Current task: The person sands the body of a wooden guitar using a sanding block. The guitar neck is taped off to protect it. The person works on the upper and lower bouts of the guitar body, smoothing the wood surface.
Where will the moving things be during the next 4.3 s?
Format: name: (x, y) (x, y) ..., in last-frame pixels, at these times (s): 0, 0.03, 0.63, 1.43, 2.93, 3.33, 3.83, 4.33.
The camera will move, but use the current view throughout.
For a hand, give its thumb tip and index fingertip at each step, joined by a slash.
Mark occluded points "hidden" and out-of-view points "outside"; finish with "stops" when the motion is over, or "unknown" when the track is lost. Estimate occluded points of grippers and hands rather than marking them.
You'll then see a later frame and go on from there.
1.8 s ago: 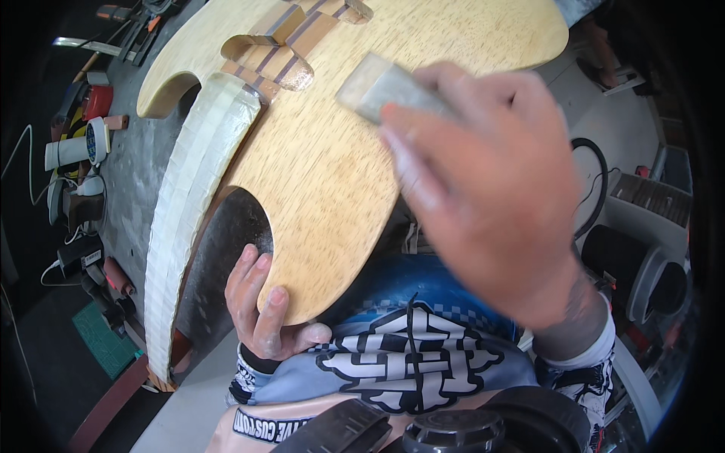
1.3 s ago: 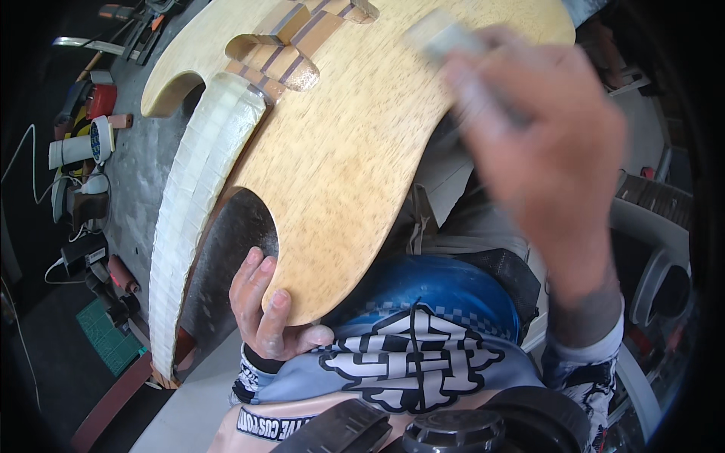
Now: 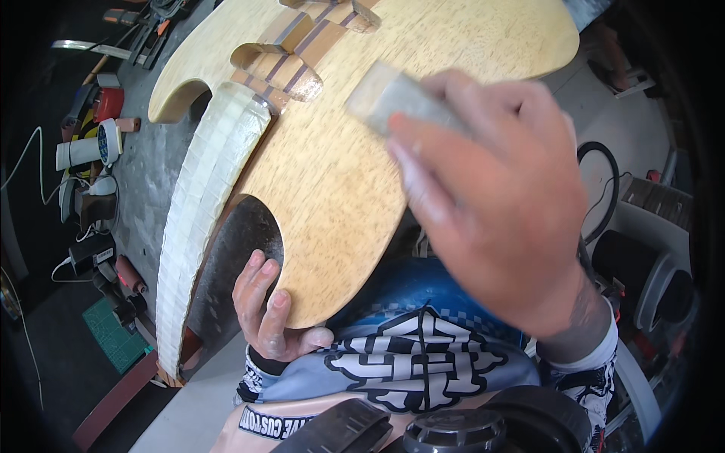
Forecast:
wooden guitar with taped neck: (285, 120) (284, 120) (287, 117) (298, 108) (305, 111) stops
gray sanding block: (403, 108) (400, 111) (411, 76) (501, 15) (435, 96) (477, 67) (439, 108) (452, 92)
left hand: (339, 345)/(282, 292) (339, 344)/(283, 291) (342, 345)/(287, 291) (348, 339)/(299, 292) (338, 324)/(308, 296) (337, 324)/(308, 299) unknown
right hand: (450, 116)/(447, 86) (426, 142)/(422, 113) (432, 112)/(438, 71) (501, 40)/(506, 20) (447, 133)/(443, 97) (488, 96)/(484, 63) (460, 129)/(456, 95) (473, 117)/(472, 80)

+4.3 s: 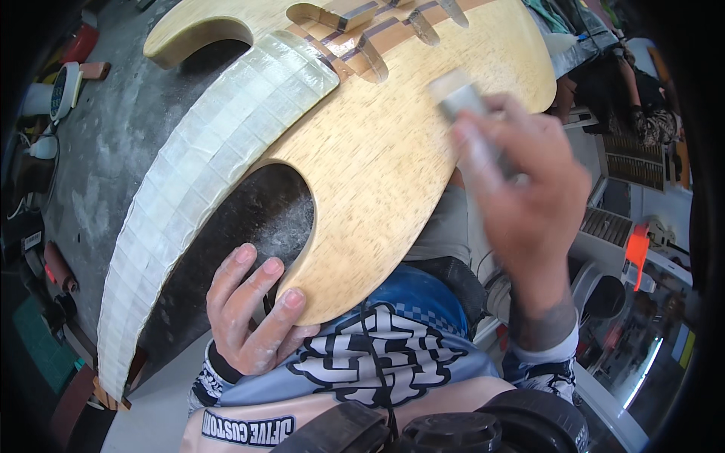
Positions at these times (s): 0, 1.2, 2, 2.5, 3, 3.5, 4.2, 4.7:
wooden guitar with taped neck: (336, 86) (340, 88) (346, 87) (351, 84) (360, 71) (457, 7) stops
gray sanding block: (464, 108) (463, 112) (499, 85) (503, 132) (541, 44) (537, 52) hidden hidden
dark swing lid of a gray trash bin: (606, 298) (606, 298) (606, 298) (606, 298) (606, 298) (606, 298) (606, 298) (615, 283)
left hand: (318, 324)/(294, 288) (320, 319)/(305, 295) (321, 319)/(309, 294) (320, 312)/(311, 290) (322, 302)/(310, 277) (372, 263)/(364, 213) (579, 135)/(578, 113) (559, 90)/(550, 73)
right hand: (476, 131)/(484, 102) (473, 140)/(480, 116) (507, 105)/(517, 86) (505, 170)/(510, 142) (546, 59)/(550, 47) (464, 54)/(470, 51) (541, 325)/(537, 329) (622, 280)/(621, 284)

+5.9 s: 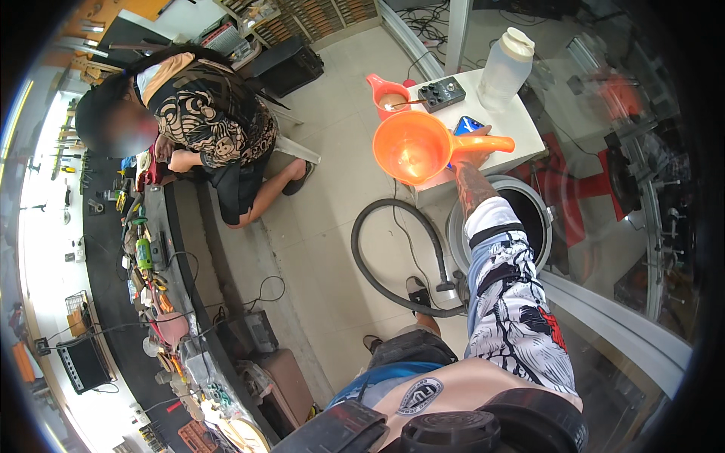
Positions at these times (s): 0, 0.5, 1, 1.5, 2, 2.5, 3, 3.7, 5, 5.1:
wooden guitar with taped neck: (249, 437) (249, 437) (249, 437) (249, 437) (249, 437) (249, 437) (249, 437) (269, 450) stops
gray sanding block: hidden hidden hidden hidden (253, 441) (253, 441) (253, 439) (231, 426) (223, 422) (220, 422)
dark swing lid of a gray trash bin: hidden hidden (489, 236) (490, 276) hidden hidden hidden hidden hidden hidden
left hand: (319, 402)/(313, 401) (322, 402)/(314, 401) (319, 408)/(310, 405) (340, 433)/(333, 432) (388, 445)/(387, 445) outside outside outside outside outside
right hand: (449, 132)/(491, 126) (450, 133)/(491, 128) (468, 180)/(490, 160) (397, 327)/(398, 304) (314, 400)/(298, 394) (266, 435)/(254, 430) (262, 438)/(250, 431) (232, 424)/(230, 419) (223, 420)/(220, 414) (224, 421)/(220, 415)

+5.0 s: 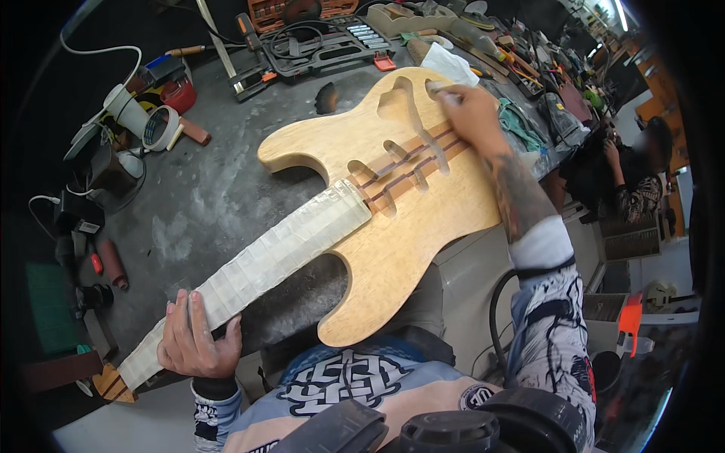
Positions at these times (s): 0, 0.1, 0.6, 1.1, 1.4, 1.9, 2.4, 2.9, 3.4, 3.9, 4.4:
gray sanding block: (439, 89) (461, 89) (432, 71) (420, 70) (416, 73) (402, 71) (405, 57) (401, 79) (379, 83) (383, 80) (370, 87)
right hand: (444, 93)/(446, 90) (443, 93)/(446, 89) (419, 70)/(423, 70) (406, 76)/(409, 72) (409, 78)/(412, 78) (395, 76)/(398, 77) (404, 64)/(406, 65) (398, 84)/(402, 79) (384, 90)/(386, 82) (381, 98)/(382, 95) (375, 98)/(376, 87)

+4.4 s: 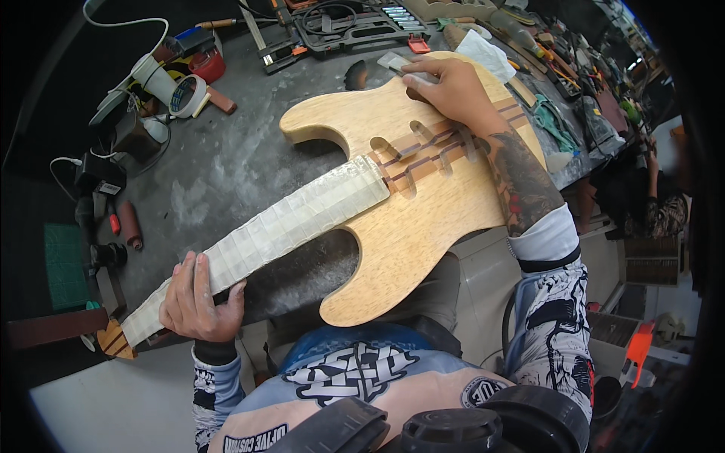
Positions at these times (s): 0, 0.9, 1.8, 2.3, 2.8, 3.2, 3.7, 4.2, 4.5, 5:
gray sanding block: (400, 66) (433, 53) (459, 50) (441, 53) (426, 55) (443, 52) (434, 53) (428, 57) (418, 61) (406, 61)
right hand: (405, 77)/(407, 67) (426, 60)/(438, 52) (446, 54)/(453, 48) (435, 62)/(437, 56) (438, 58)/(442, 54) (441, 56)/(447, 52) (437, 58)/(441, 52) (432, 64)/(436, 57) (424, 76)/(424, 68) (412, 80)/(412, 67)

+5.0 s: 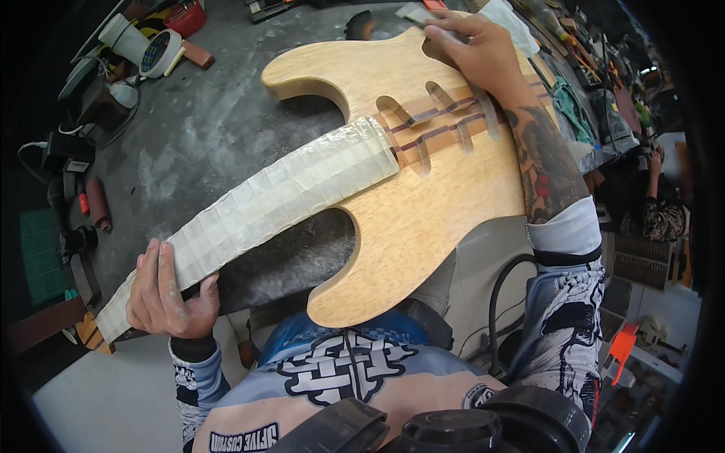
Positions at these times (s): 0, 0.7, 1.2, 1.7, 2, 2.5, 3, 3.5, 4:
gray sanding block: (420, 17) (411, 20) (386, 36) (403, 19) (433, 13) (471, 16) (454, 12) (413, 18) (403, 19)
right hand: (426, 38)/(426, 24) (418, 32)/(422, 20) (409, 38)/(411, 23) (409, 38)/(411, 26) (423, 25)/(432, 18) (453, 21)/(459, 18) (442, 21)/(446, 16) (415, 31)/(418, 25) (422, 26)/(425, 18)

